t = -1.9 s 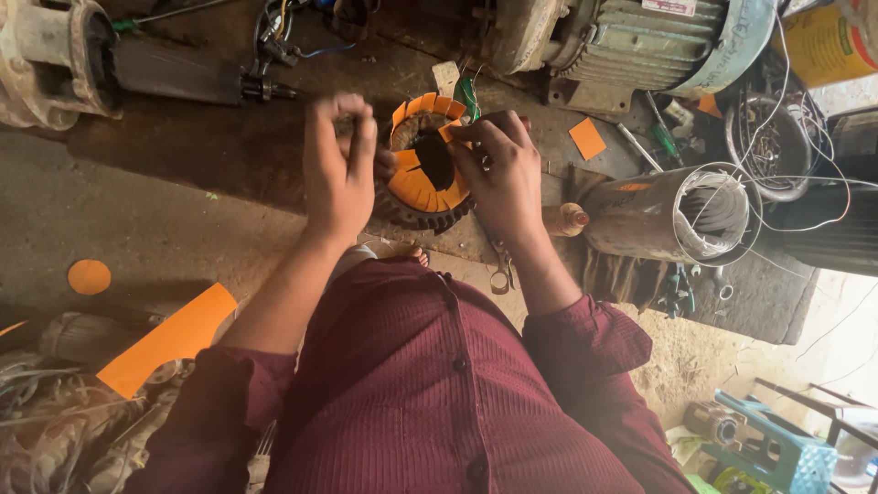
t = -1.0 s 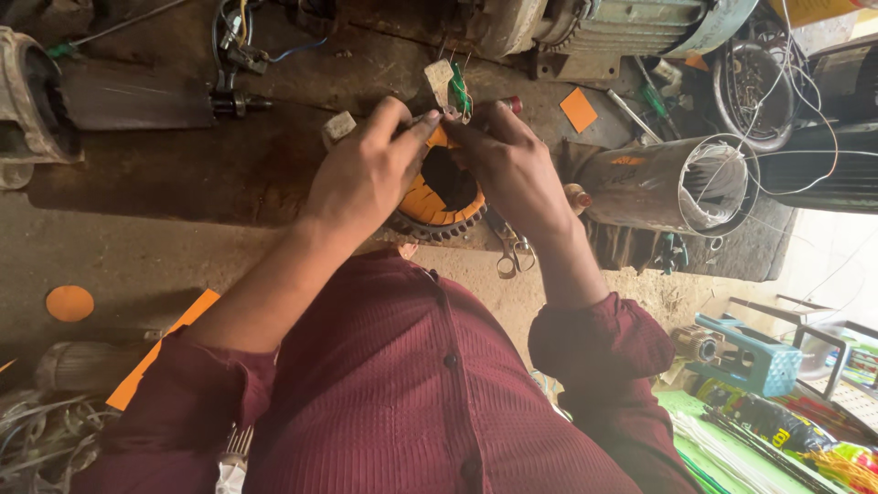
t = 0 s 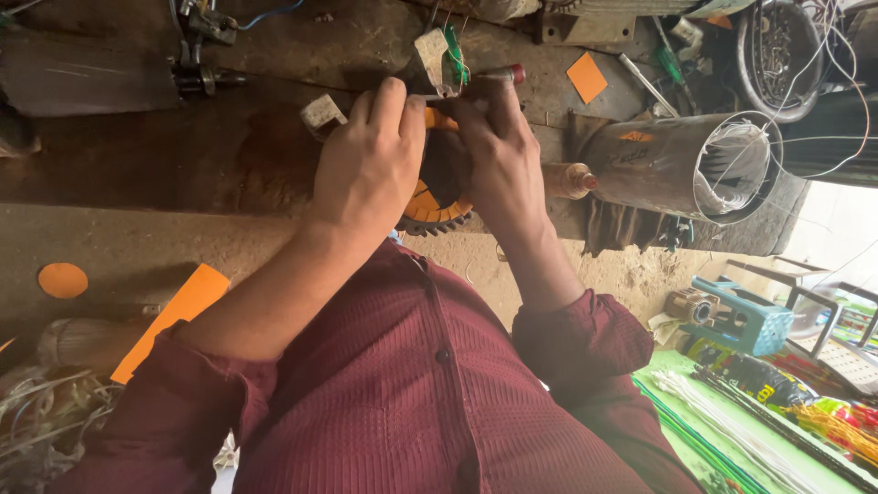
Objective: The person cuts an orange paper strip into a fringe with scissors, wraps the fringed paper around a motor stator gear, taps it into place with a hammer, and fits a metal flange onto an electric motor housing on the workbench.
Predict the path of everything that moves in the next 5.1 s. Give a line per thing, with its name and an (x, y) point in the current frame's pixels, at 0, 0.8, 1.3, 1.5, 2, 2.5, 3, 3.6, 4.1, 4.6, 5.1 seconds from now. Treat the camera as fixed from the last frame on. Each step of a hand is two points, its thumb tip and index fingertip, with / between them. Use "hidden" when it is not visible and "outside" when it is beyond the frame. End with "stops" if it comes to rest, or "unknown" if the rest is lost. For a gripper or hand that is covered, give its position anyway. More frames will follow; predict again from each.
orange fringed paper strip: (432, 167) (427, 171) (439, 172) (439, 172) (441, 172) (450, 190) (443, 177) (440, 168) (399, 59) outside outside
red-tipped mallet with metal handle: (505, 88) (505, 88) (505, 88) (505, 88) (505, 88) (505, 88) (515, 129) (535, 210) (541, 231) (566, 341) (532, 257)
left hand: (409, 127)/(408, 101) (423, 127)/(422, 90) (400, 182)/(379, 130) (434, 225)/(400, 110) (453, 230)/(443, 100) (439, 243)/(399, 148) (447, 243)/(434, 167) (431, 234)/(438, 180) (387, 205)/(352, 167) (246, 76)/(217, 15) (437, 228)/(431, 203)
right hand: (450, 137)/(444, 97) (449, 137)/(453, 109) (520, 117)/(517, 83) (506, 177)/(530, 114) (443, 222)/(470, 106) (499, 167)/(521, 116) (501, 160)/(524, 116) (526, 256)/(534, 230) (522, 287)/(543, 257) (546, 343)/(558, 323) (534, 329)/(546, 297)

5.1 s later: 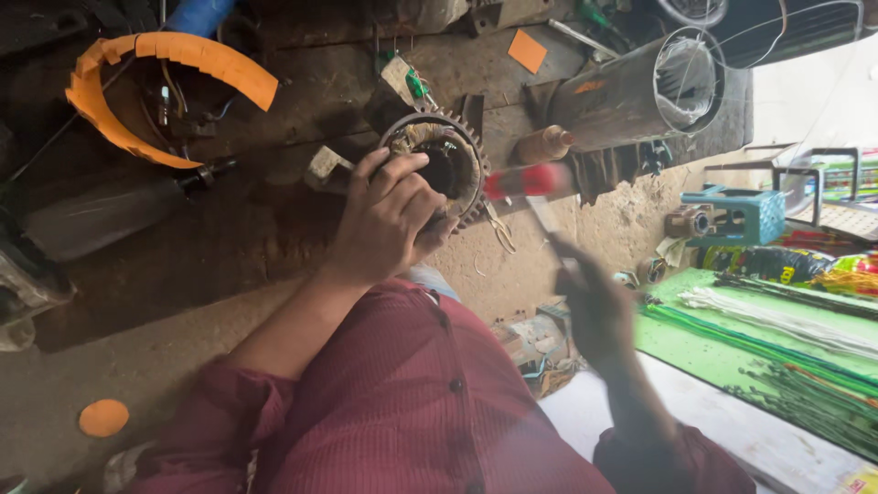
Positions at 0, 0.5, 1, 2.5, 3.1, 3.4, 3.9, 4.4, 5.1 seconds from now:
red-tipped mallet with metal handle: (543, 214) (734, 229) (522, 162) (468, 200) (634, 280) (633, 281) (481, 256) (605, 295) (677, 207)
left hand: (450, 220)/(437, 200) (451, 218)/(434, 205) (450, 222)/(437, 206) (410, 229)/(371, 120) (407, 241)/(381, 131) (405, 235)/(401, 166) (405, 223)/(401, 170) (414, 219)/(401, 170) (411, 218)/(399, 169)
right hand: (565, 280)/(564, 248) (593, 262)/(611, 224) (539, 236)/(542, 189) (525, 253)/(523, 232) (558, 284)/(558, 288) (548, 302)/(559, 260) (510, 309)/(508, 279) (566, 312)/(569, 285) (590, 253)/(598, 254)

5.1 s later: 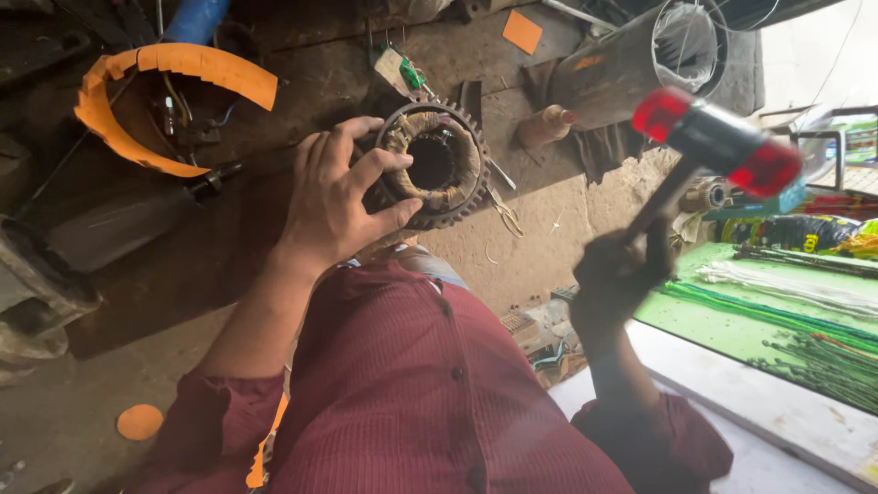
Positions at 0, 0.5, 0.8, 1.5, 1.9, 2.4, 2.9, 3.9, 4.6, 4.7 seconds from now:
red-tipped mallet with metal handle: (683, 176) (545, 128) (476, 199) (520, 163) (526, 147) (490, 176) (531, 225) (476, 128) (487, 168) (443, 134)
left hand: (416, 207)/(402, 160) (420, 208)/(405, 158) (431, 220)/(393, 128) (432, 218)/(393, 133) (431, 220)/(391, 136) (428, 224)/(390, 136) (396, 162)/(388, 128) (392, 159)/(375, 153) (378, 154)/(372, 147) (376, 155)/(370, 148)
right hand: (599, 231)/(608, 232) (552, 217)/(560, 165) (530, 271)/(519, 226) (565, 236)/(556, 194) (538, 250)/(547, 195) (513, 259)/(503, 215) (543, 234)/(535, 226) (533, 164)/(508, 127) (524, 141)/(501, 146) (528, 135)/(487, 137)

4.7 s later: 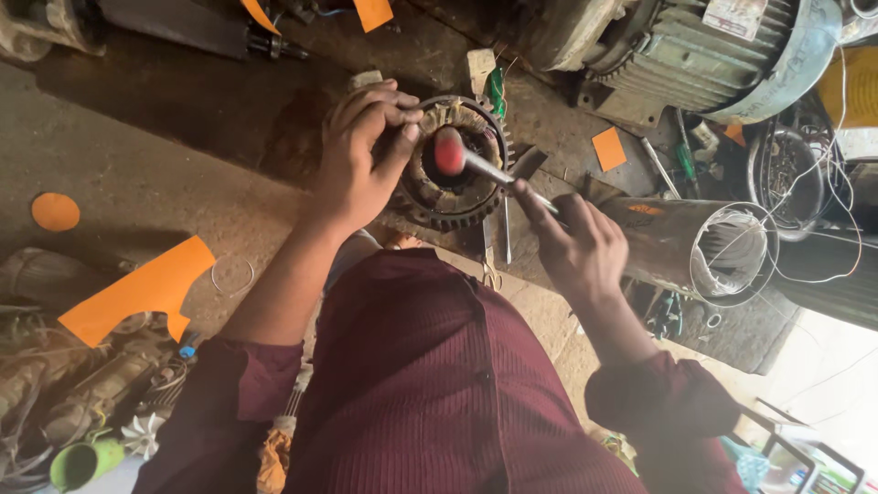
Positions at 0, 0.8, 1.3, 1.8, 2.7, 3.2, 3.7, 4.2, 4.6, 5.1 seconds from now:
orange fringed paper strip: (313, 11) (313, 11) (313, 11) (313, 11) (313, 11) (313, 11) outside (495, 122) (472, 140) (461, 163)
red-tipped mallet with metal handle: (483, 167) (629, 161) (589, 167) (545, 106) (580, 93) (525, 150) (538, 150) stops
left hand: (413, 131)/(413, 122) (474, 148)/(471, 110) (475, 148)/(465, 125) (462, 144)/(455, 115) (412, 146)/(409, 101) outside outside (493, 71)/(506, 69) (468, 119)/(470, 107) (470, 150)/(482, 82)
right hand: (551, 226)/(515, 196) (595, 271)/(620, 228) (554, 299)/(582, 254) (554, 257)/(575, 217) (565, 250)/(595, 210) (509, 223)/(531, 182) (507, 248)/(543, 223) (523, 196)/(582, 152) (507, 212)/(518, 192) (489, 205)/(523, 187)

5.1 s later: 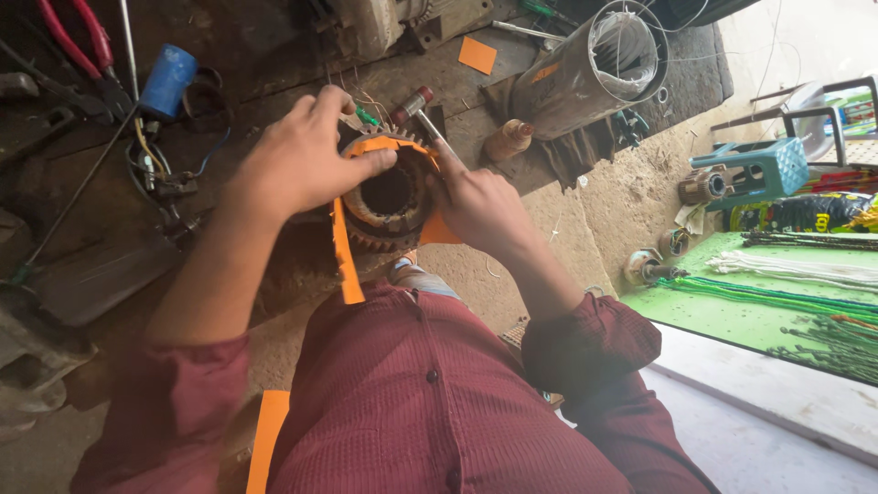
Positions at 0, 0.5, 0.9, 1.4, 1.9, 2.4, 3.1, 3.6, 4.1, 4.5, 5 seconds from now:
orange fringed paper strip: (384, 172) (392, 195) (392, 191) (393, 185) (396, 184) (392, 183) (395, 181) (388, 182) stops
left hand: (382, 160)/(343, 106) (332, 226)/(384, 190) (384, 241)/(372, 207) (411, 231)/(393, 201) (431, 239)/(419, 186) (421, 225)/(415, 195) (421, 228)/(412, 177) (416, 237)/(401, 217) (406, 233)/(394, 222) (348, 184)/(318, 157) (352, 169)/(327, 149)
right hand: (432, 181)/(441, 145) (455, 177)/(449, 131) (442, 216)/(424, 167) (436, 219)/(429, 158) (437, 224)/(453, 170) (442, 209)/(445, 180) (436, 218)/(446, 154) (437, 216)/(411, 191) (439, 205)/(418, 197) (409, 150)/(389, 123) (388, 141)/(370, 123)

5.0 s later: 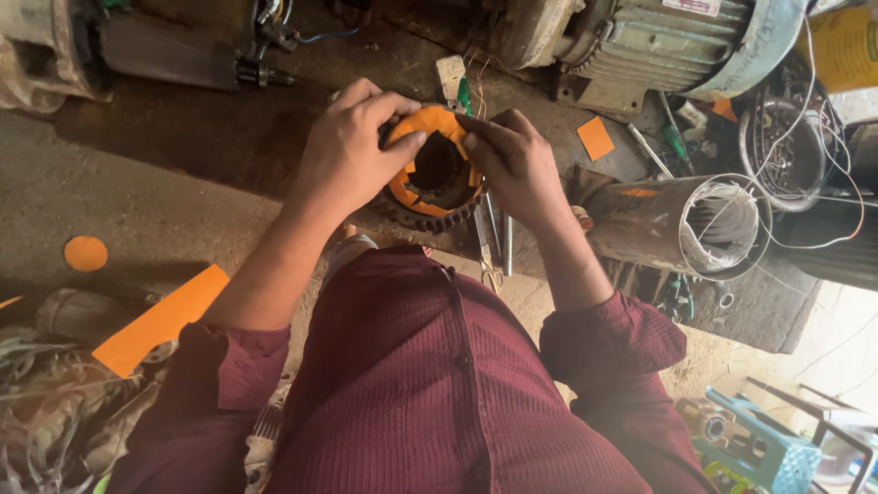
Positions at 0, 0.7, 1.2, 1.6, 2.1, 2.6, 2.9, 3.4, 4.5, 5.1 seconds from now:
left hand: (421, 135)/(415, 103) (442, 154)/(417, 141) (410, 210)/(404, 171) (414, 206)/(428, 189) (422, 219)/(430, 198) (417, 219)/(428, 196) (420, 218)/(435, 196) (423, 164)/(422, 134) (444, 145)/(446, 111) (430, 194)/(423, 106)
right hand: (469, 139)/(467, 115) (453, 148)/(469, 123) (491, 217)/(500, 198) (453, 219)/(453, 201) (436, 239)/(446, 201) (432, 236)/(448, 201) (492, 211)/(497, 195) (467, 171)/(479, 154) (459, 154)/(477, 136) (434, 220)/(472, 149)

